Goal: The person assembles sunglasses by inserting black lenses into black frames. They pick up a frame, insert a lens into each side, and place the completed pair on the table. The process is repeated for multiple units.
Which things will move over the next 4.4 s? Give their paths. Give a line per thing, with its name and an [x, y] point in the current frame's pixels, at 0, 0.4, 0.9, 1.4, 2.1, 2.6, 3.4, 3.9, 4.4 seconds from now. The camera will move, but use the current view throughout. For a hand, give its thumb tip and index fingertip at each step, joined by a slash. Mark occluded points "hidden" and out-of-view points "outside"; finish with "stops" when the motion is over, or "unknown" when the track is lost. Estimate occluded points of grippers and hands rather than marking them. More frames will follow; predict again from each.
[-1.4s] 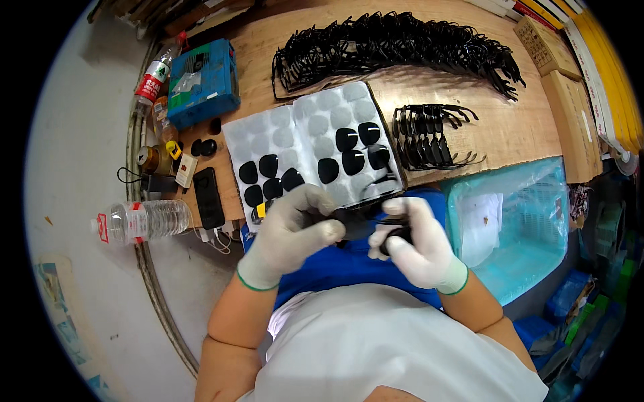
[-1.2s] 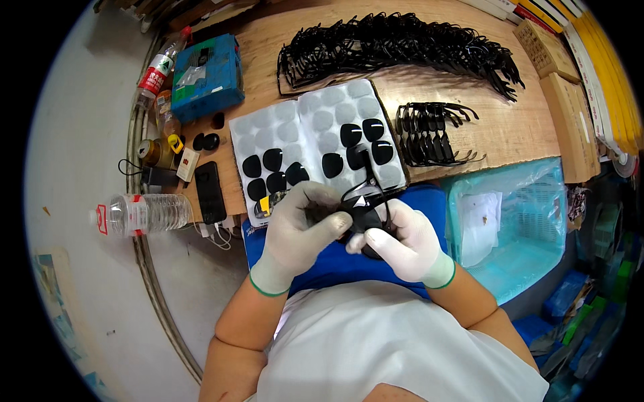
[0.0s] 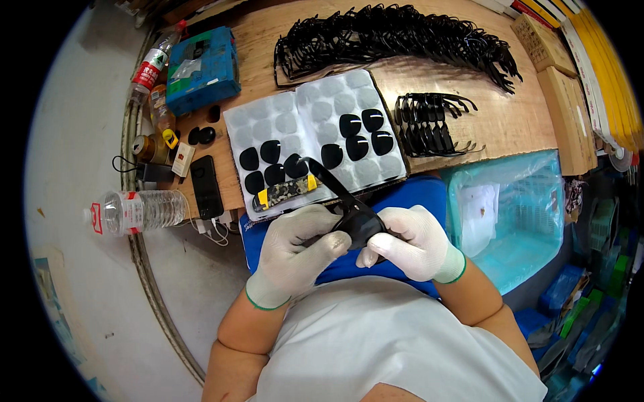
black sunglasses frame: [354, 216] [357, 205] [459, 118] [453, 122] stops
black sunglasses frame: [279, 63] [279, 63] [279, 63] [247, 62] [303, 219] [329, 226] [330, 221] [361, 247] [345, 230]
black lens: [359, 229] [355, 216] hidden hidden hidden hidden hidden hidden hidden
black lens: [331, 156] [331, 156] [331, 156] [331, 156] [310, 226] [336, 237] [331, 233] [360, 256] [347, 238]
left hand: [341, 241]/[349, 231] [351, 232]/[344, 218] [275, 67]/[264, 49] [246, 45]/[249, 49] [304, 243]/[305, 230] [328, 262]/[335, 247] [319, 247]/[325, 246] [357, 272]/[354, 250] [345, 257]/[341, 230]
right hand: [374, 240]/[362, 243] [364, 233]/[366, 233] [461, 121]/[461, 117] [365, 150]/[363, 135] [335, 230]/[322, 210] [352, 236]/[346, 244] [350, 239]/[353, 244] [372, 267]/[375, 257] [352, 245]/[359, 253]

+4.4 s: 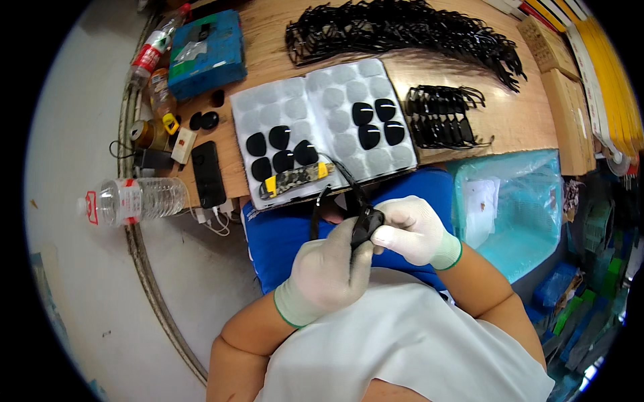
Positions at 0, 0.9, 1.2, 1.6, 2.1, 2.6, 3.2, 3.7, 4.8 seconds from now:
black sunglasses frame: [362, 219] [402, 183] [408, 184] [391, 192] [397, 206] [398, 195] [417, 183] [389, 202] [375, 209]
black lens: [366, 227] [419, 203] [424, 201] [398, 218] [398, 238] [401, 232] [413, 228] hidden hidden
black lens: [305, 153] [304, 150] [312, 141] [370, 197] [379, 219] [380, 208] [404, 188] [385, 214] [378, 221]
left hand: [365, 246]/[362, 218] [308, 155]/[284, 148] [321, 148]/[305, 147] [366, 197]/[358, 184] [229, 268]/[152, 174] [220, 287]/[173, 224] [223, 285]/[183, 217] [351, 260]/[346, 220] [361, 227]/[368, 223]
right hand: [371, 235]/[376, 242] [433, 212]/[429, 212] [444, 201]/[432, 205] [394, 221]/[388, 174] [398, 217]/[394, 211] [403, 212]/[399, 205] [416, 207]/[412, 187] [396, 233]/[378, 231] [395, 235]/[379, 232]

